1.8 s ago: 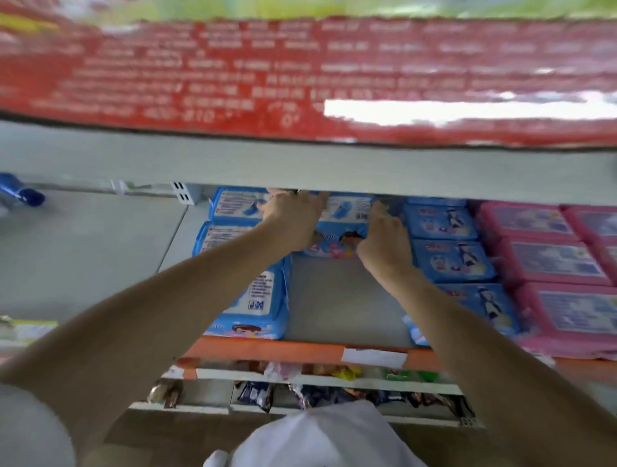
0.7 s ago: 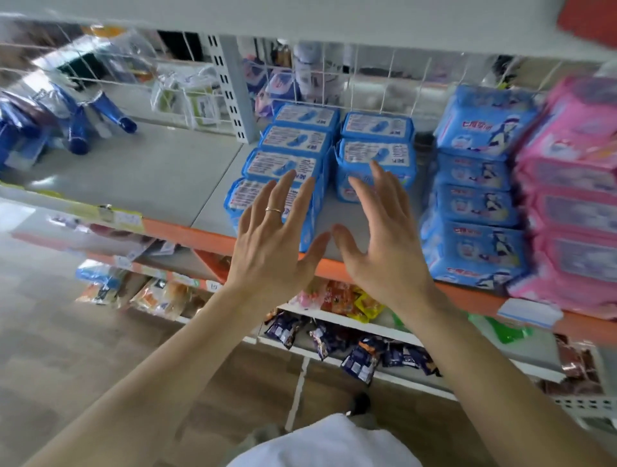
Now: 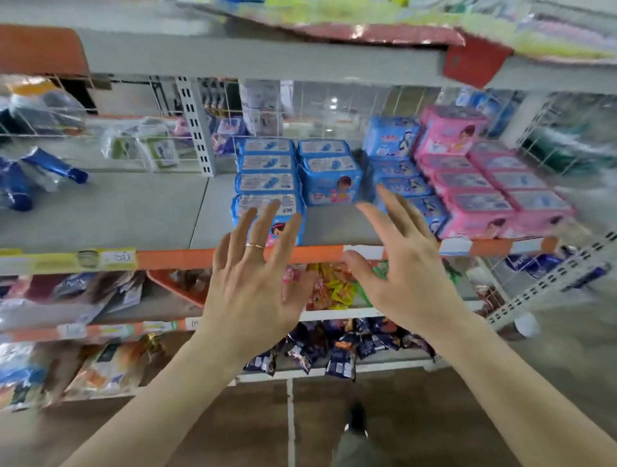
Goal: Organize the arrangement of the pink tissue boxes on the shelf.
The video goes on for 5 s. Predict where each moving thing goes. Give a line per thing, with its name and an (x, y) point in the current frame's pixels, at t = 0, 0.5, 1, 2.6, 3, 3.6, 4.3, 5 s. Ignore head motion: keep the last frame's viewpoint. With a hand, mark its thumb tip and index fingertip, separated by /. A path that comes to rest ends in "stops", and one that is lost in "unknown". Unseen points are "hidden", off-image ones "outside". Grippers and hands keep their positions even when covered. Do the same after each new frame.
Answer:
blue tissue pack with cartoon girl: hidden outside outside hidden hidden (445, 30) (340, 382) (541, 362)
left hand: (309, 272)/(292, 217) (340, 167)/(314, 90) outside unknown
right hand: (345, 251)/(358, 203) (382, 151)/(389, 92) outside unknown

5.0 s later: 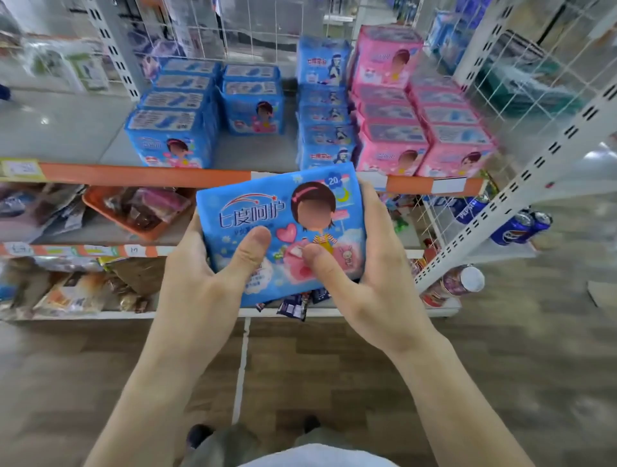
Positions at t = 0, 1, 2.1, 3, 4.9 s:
blue tissue pack with cartoon girl: (281, 233) (146, 140) (272, 113) (254, 133) hidden
left hand: (263, 236)/(259, 216) (129, 126)/(142, 125) (258, 156)/(232, 111) (220, 131)/(234, 146) unknown
right hand: (306, 242)/(341, 182) (194, 162)/(215, 134) (300, 146)/(331, 104) (297, 92)/(277, 114) unknown

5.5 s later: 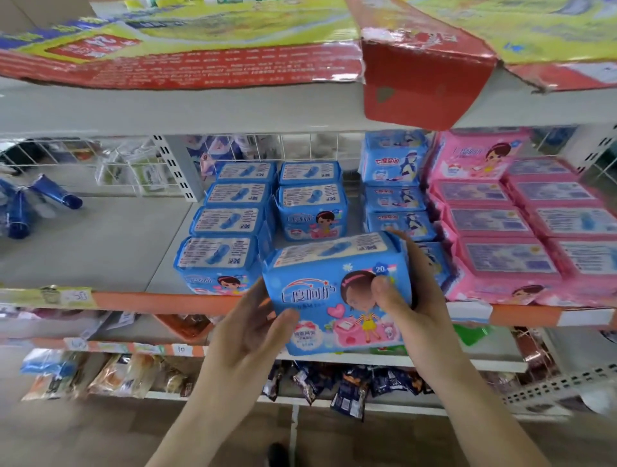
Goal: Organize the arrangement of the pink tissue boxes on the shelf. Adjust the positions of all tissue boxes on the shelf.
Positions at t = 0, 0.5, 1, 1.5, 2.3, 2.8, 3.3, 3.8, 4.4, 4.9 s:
blue tissue pack with cartoon girl: (337, 294) (347, 296) (333, 289) (283, 282) (290, 243) (324, 224) (315, 229) (307, 233) stops
left hand: (299, 313)/(298, 282) (311, 314)/(312, 281) (296, 301)/(297, 273) (250, 293)/(248, 265) (267, 253)/(261, 236) (303, 234)/(286, 213) (303, 245)/(275, 208) (294, 247)/(269, 199) (290, 247)/(274, 200) (283, 251)/(273, 214)
right hand: (369, 275)/(382, 232) (381, 282)/(394, 243) (368, 287)/(384, 239) (308, 282)/(327, 249) (304, 267)/(314, 210) (338, 247)/(339, 196) (323, 248)/(342, 208) (315, 249)/(335, 214) stops

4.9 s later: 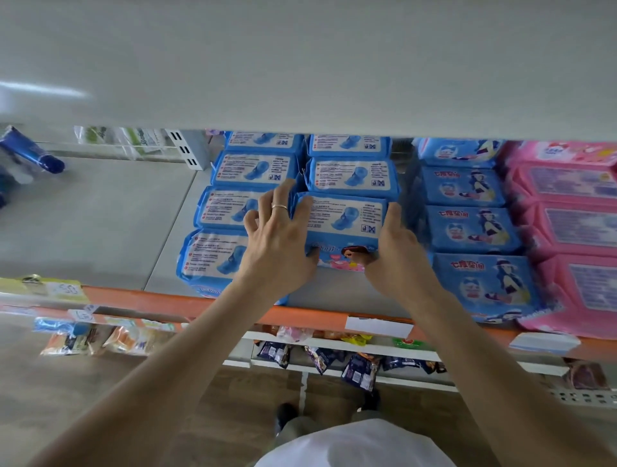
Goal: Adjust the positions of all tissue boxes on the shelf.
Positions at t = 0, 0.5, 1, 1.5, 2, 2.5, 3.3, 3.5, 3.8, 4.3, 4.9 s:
blue tissue pack with cartoon girl: (342, 229) (341, 231) (341, 233) (332, 231) (340, 229) (337, 228) (322, 239) (322, 239) (322, 239) (331, 234) (335, 235)
blue tissue pack with cartoon girl: (218, 262) (218, 262) (218, 262) (218, 262) (218, 262) (218, 262) (232, 266) (236, 265) (235, 262) (238, 259) (232, 255)
blue tissue pack with cartoon girl: (229, 209) (229, 209) (248, 211) (245, 208) stops
left hand: (314, 251)/(301, 201) (284, 203)/(261, 165) (228, 192)/(216, 180) (222, 189)/(214, 183) (221, 187)/(213, 179) (220, 186)/(218, 183) (207, 256)/(217, 227) (207, 254)/(219, 234) (194, 258)/(213, 237) (208, 254)/(211, 226) (218, 307)/(200, 264)
right hand: (354, 255)/(382, 208) (346, 233)/(404, 188) (377, 200)/(389, 189) (366, 202)/(360, 201) (373, 201)/(375, 189) (366, 198)/(364, 193) (251, 298)/(256, 270) (250, 299)/(258, 271) (252, 298)/(260, 272) (350, 250)/(372, 227) (418, 321)/(429, 292)

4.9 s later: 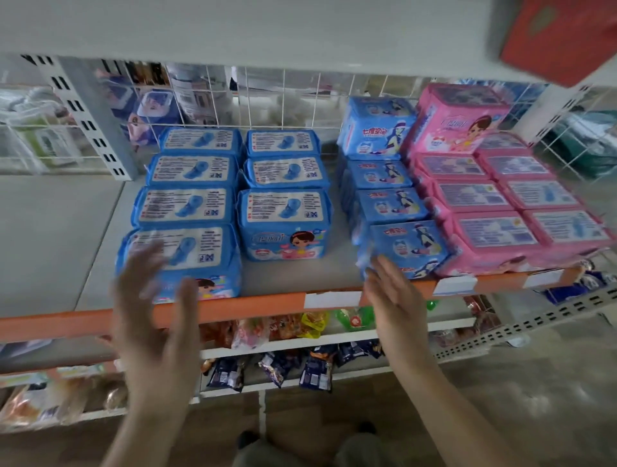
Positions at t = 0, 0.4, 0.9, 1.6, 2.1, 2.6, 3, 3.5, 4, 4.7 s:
left hand: (189, 282)/(161, 249) (416, 287)/(382, 238) (407, 279)/(372, 238) (476, 266)/(481, 237) (493, 270)/(484, 218) (512, 266)/(506, 204) (507, 260)/(510, 199) (509, 262)/(511, 202) (503, 272)/(505, 211) (478, 272)/(498, 222)
right hand: (365, 278)/(370, 254) (429, 278)/(422, 278) (548, 268)/(539, 267) (579, 223)/(577, 207) (603, 199)/(582, 193) (586, 192)/(576, 184) (566, 185)/(555, 184) (565, 178)/(550, 185) outside/(607, 184) (553, 260)/(593, 215)

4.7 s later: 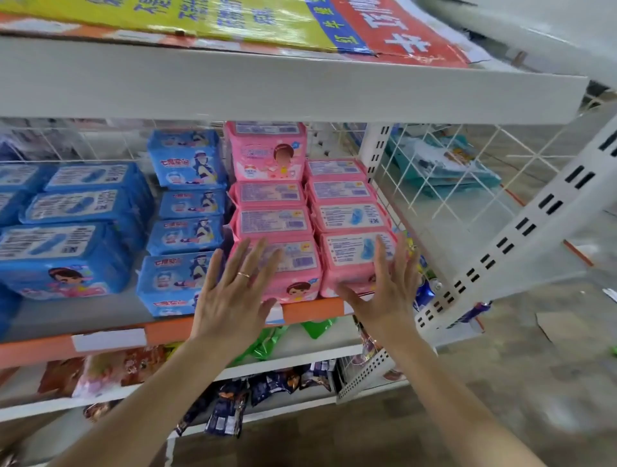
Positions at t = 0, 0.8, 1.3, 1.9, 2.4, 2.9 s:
left hand: (271, 300)/(274, 248) (47, 364)/outside outside outside outside outside
right hand: (336, 284)/(380, 236) (127, 310)/(132, 252) (98, 298)/(116, 246) (90, 288)/(54, 229) outside outside

